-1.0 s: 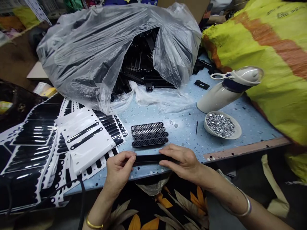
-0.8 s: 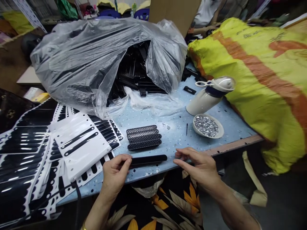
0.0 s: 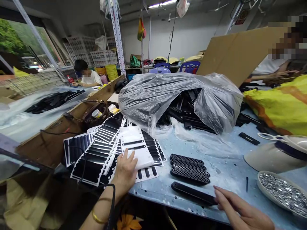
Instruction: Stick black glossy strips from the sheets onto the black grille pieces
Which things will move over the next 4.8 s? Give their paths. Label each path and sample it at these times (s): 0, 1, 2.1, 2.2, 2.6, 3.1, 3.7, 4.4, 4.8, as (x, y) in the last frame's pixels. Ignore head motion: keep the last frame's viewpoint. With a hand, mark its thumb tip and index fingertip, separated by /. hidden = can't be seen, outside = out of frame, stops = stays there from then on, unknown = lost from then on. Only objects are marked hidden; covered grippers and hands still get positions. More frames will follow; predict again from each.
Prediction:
black glossy strip: (134, 148) (133, 176) (195, 195) (200, 190) (200, 183) (203, 179) (190, 183) (189, 181) (188, 181)
black grille piece: (190, 177) (190, 177) (190, 177) (190, 177) (190, 177) (190, 179) (190, 187) (189, 185) (188, 185)
white backing sheet with few strips: (136, 147) (140, 165) (129, 153) stops
left hand: (134, 168)/(140, 162) (129, 179)/(131, 178) (184, 176)/(176, 184) (187, 175)/(178, 181) (193, 173)/(186, 179) (171, 176)/(173, 172) (173, 181)/(177, 177) stops

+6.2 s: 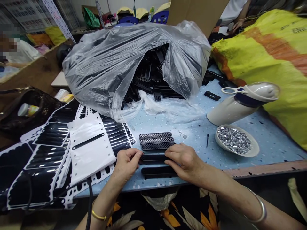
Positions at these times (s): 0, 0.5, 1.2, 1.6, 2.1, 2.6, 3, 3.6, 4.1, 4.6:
black glossy strip: (156, 158) (157, 159) (158, 158) (158, 159) (157, 159) (162, 160) (158, 158) (158, 164) (155, 163) (160, 162)
black grille piece: (156, 160) (157, 162) (158, 162) (158, 162) (157, 162) (162, 162) (158, 161) (158, 167) (155, 165) (160, 165)
left hand: (143, 152)/(145, 157) (142, 154)/(146, 158) (144, 156)/(146, 159) (143, 156)/(146, 159) (144, 156)/(146, 159) (155, 156)/(149, 159) (110, 171)/(116, 171) (149, 169)/(156, 159) (153, 174)/(156, 161) (88, 173)/(94, 166)
right hand: (167, 158)/(166, 162) (166, 158)/(164, 161) (167, 159)/(161, 158) (173, 159)/(168, 153) (165, 153)/(170, 155) (176, 154)/(175, 161) (172, 151)/(176, 159) (166, 167)/(160, 160) (165, 168)/(160, 160) (129, 175)/(116, 170)

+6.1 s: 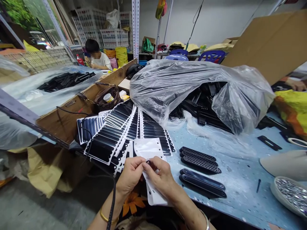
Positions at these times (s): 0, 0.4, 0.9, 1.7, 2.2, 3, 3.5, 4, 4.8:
black glossy strip: (149, 164) (149, 167) (220, 159) (218, 176) (211, 173) (216, 168) (198, 168) stops
black grille piece: (201, 164) (201, 164) (201, 164) (201, 164) (201, 164) (200, 166) (198, 170) (197, 169) (196, 169)
white backing sheet with few strips: (152, 163) (152, 164) (139, 140) (149, 143) stops
left hand: (150, 164)/(150, 170) (155, 164)/(154, 169) (122, 133)/(124, 136) (212, 166)/(198, 168) (212, 165)/(198, 168) (184, 163)/(184, 161) (182, 164)/(184, 161) stops
right hand: (144, 162)/(148, 171) (149, 161)/(151, 176) (245, 169)/(233, 162) (250, 191)/(241, 179) (227, 182)/(217, 178) (223, 173)/(218, 173) (219, 177)/(212, 175) (213, 172)/(208, 173) (211, 172)/(207, 174)

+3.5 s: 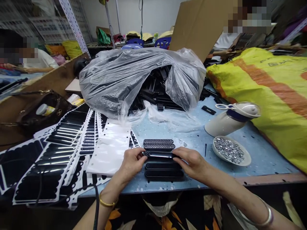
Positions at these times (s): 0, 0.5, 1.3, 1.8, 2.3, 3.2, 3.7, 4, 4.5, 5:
right hand: (176, 156)/(170, 157) (171, 154)/(167, 157) (169, 154)/(167, 157) (170, 154)/(166, 156) (169, 155)/(166, 156) (169, 155)/(168, 158) (169, 155)/(168, 159) (169, 155)/(169, 160) (168, 156)/(167, 159) (169, 157)/(163, 154)

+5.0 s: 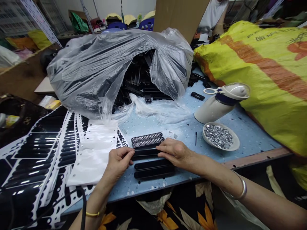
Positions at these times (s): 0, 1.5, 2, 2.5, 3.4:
right hand: (158, 153)/(153, 150) (165, 145)/(167, 152) (160, 146)/(165, 152) (156, 143)/(163, 149) (159, 139)/(167, 151)

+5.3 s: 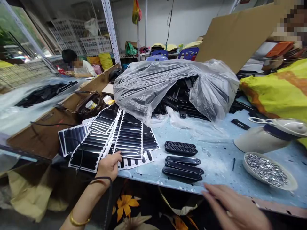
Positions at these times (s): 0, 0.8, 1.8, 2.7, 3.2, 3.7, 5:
black glossy strip: (129, 156) (128, 154) (130, 168) (205, 155) (192, 167) (188, 158) (190, 157)
sheet full of black glossy strips: (130, 136) (132, 136) (136, 140) (127, 147) (125, 144) stops
left hand: (116, 160)/(122, 162) (117, 149)/(115, 153) (126, 169)/(126, 176) (118, 170)/(113, 164) (179, 155)/(171, 157) (181, 150)/(174, 153) (166, 155)/(168, 150)
right hand: (206, 198)/(201, 189) (133, 158)/(131, 153) (121, 168)/(130, 175) (227, 164)/(222, 158) (218, 184)/(206, 172) (202, 164)/(194, 161) (206, 161)/(202, 158)

